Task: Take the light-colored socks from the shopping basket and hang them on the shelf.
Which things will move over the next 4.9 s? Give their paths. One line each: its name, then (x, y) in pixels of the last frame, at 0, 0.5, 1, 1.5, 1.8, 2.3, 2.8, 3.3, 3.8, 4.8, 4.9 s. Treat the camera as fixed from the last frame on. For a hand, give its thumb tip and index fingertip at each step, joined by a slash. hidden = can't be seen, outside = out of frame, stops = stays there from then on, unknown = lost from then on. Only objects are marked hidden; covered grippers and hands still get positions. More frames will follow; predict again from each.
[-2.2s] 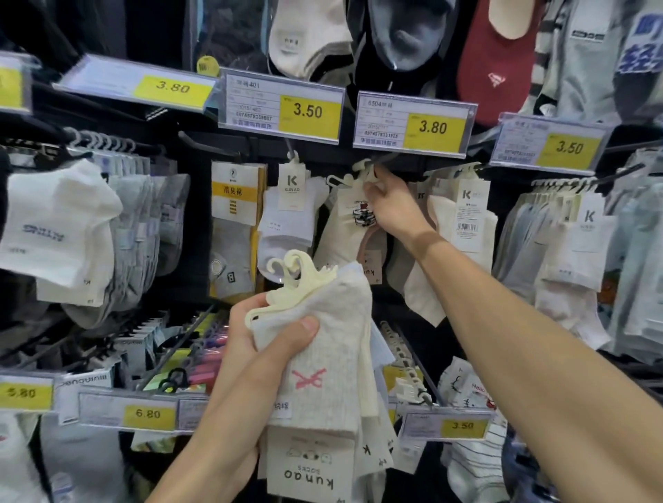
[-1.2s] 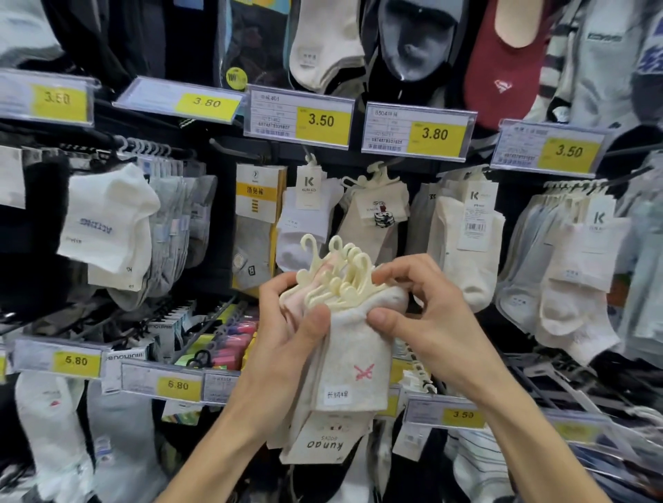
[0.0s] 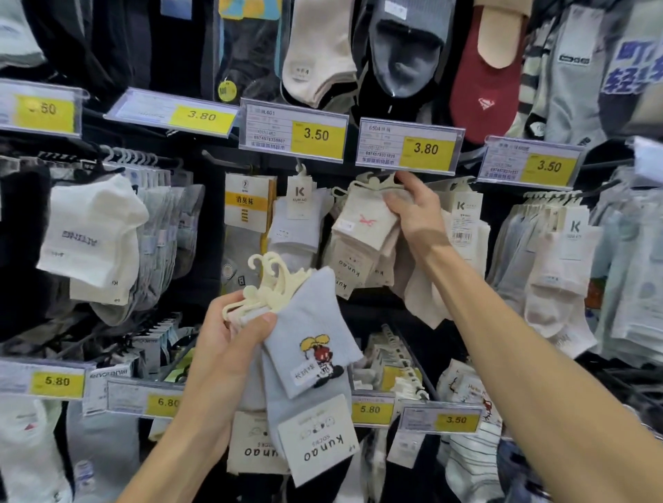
light blue cartoon socks: (309, 363) (325, 360) (361, 376) (397, 319) (388, 239) (368, 234) (386, 229) (386, 229) hidden hidden hidden
light grey cartoon socks: (252, 394) (270, 388) (301, 386) (300, 350) (301, 349) (309, 349) (342, 363) (367, 336) (361, 241) hidden hidden
left hand: (280, 317)/(258, 290) (306, 323)/(279, 294) (310, 314)/(319, 292) (273, 301)/(289, 288) (259, 309)/(278, 298) (277, 306)/(292, 295) (304, 297)/(328, 297) (330, 313)/(343, 296) (330, 366)/(334, 341) outside outside
right hand: (387, 197)/(399, 176) (379, 223)/(387, 195) (349, 304)/(360, 301) (400, 247)/(415, 252) (402, 186)/(410, 172) (377, 203)/(399, 169) (352, 290)/(343, 255) (372, 265)/(376, 256) (387, 186)/(391, 176) outside outside

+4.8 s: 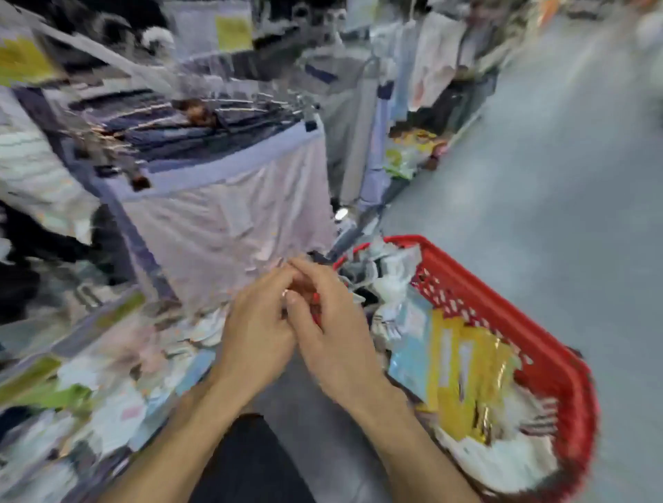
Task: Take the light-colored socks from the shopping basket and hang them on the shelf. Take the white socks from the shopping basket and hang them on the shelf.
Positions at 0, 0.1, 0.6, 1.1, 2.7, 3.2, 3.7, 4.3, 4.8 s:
white 7A socks: (381, 272) (381, 272) (381, 272) (399, 294) hidden hidden hidden hidden hidden
left hand: (304, 312)/(321, 295) (370, 337)/(387, 323) (389, 304)/(358, 266) (409, 341)/(403, 308) unknown
right hand: (293, 295)/(289, 261) (366, 324)/(363, 295) (461, 363)/(494, 340) (391, 276)/(411, 277) unknown

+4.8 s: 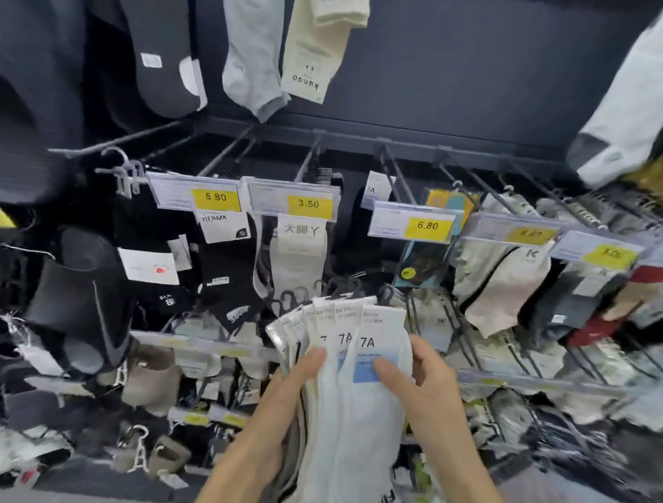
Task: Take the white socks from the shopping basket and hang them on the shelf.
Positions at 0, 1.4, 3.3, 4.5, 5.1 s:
white 7A socks: (363, 410) (377, 228) (357, 227) stops
cream 7A socks: (309, 404) (350, 295) (374, 232) (365, 225) (365, 225)
black 7A socks: hidden hidden (337, 324) (396, 288) (373, 242)
left hand: (329, 354)/(331, 343) (353, 278)/(343, 276) (346, 274)/(344, 267) (337, 272)/(342, 271) (354, 290)/(364, 271)
right hand: (371, 360)/(377, 344) (422, 269)/(394, 241) (395, 254)/(390, 250) (409, 252)/(412, 236) (402, 243)/(404, 222)

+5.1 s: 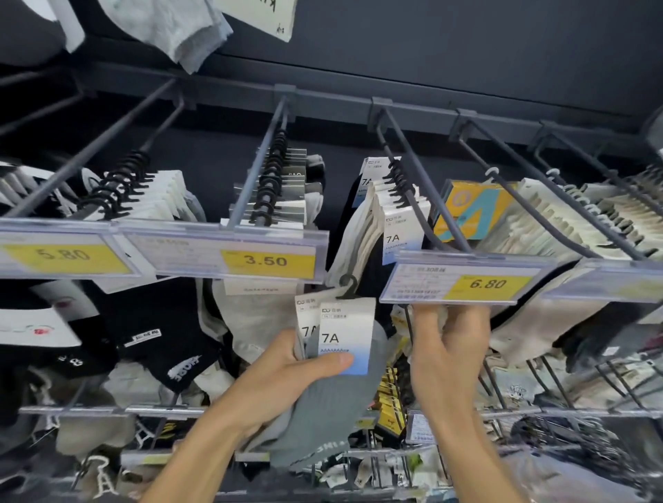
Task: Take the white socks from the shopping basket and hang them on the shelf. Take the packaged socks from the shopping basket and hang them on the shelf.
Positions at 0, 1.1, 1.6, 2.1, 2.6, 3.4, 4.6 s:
grey 7A socks: (326, 394) (376, 312) hidden hidden hidden hidden hidden
left hand: (351, 354)/(366, 327) (346, 391)/(346, 369) outside outside outside outside outside
right hand: (423, 281)/(428, 251) (410, 275)/(399, 260) outside outside outside outside outside

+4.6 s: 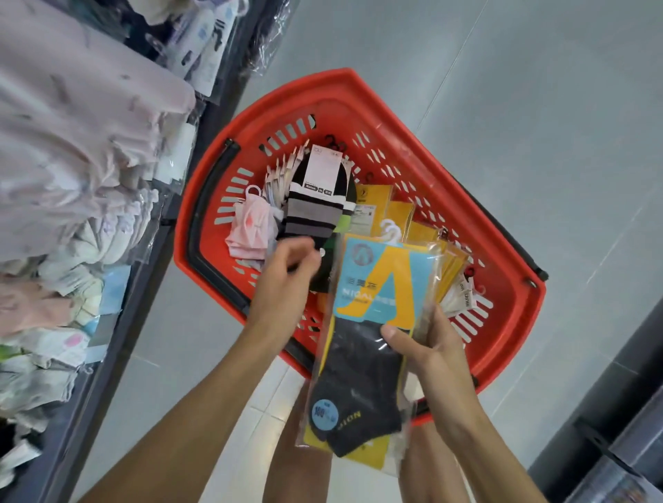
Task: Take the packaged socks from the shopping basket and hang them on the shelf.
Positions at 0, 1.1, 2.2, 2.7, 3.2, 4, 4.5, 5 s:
packaged black socks with blue header: (368, 347) (362, 378) hidden hidden hidden hidden hidden hidden
black and grey striped socks: (316, 207) (253, 227) hidden hidden hidden hidden hidden hidden
left hand: (319, 253)/(320, 241) (304, 265)/(286, 219) unknown
right hand: (382, 330)/(392, 298) (403, 338)/(401, 249) unknown

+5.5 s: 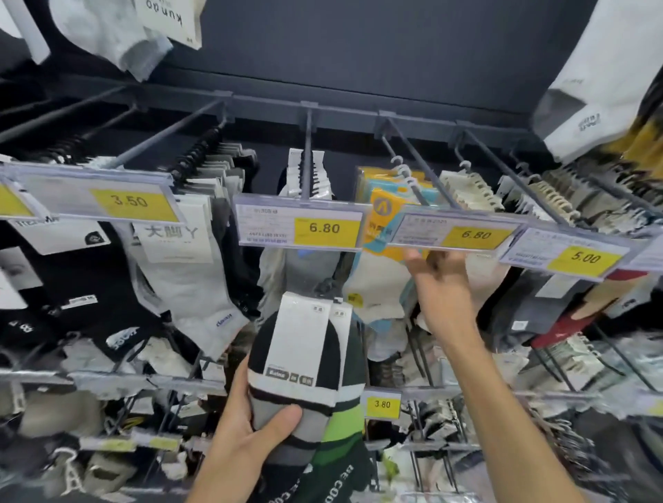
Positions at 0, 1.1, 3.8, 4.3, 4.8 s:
black and grey striped socks: (293, 394) outside hidden outside outside
white socks with red trim: hidden hidden hidden outside (640, 336)
left hand: (310, 418)/(271, 347) outside/(658, 413) unknown
right hand: (405, 246)/(409, 248) outside unknown

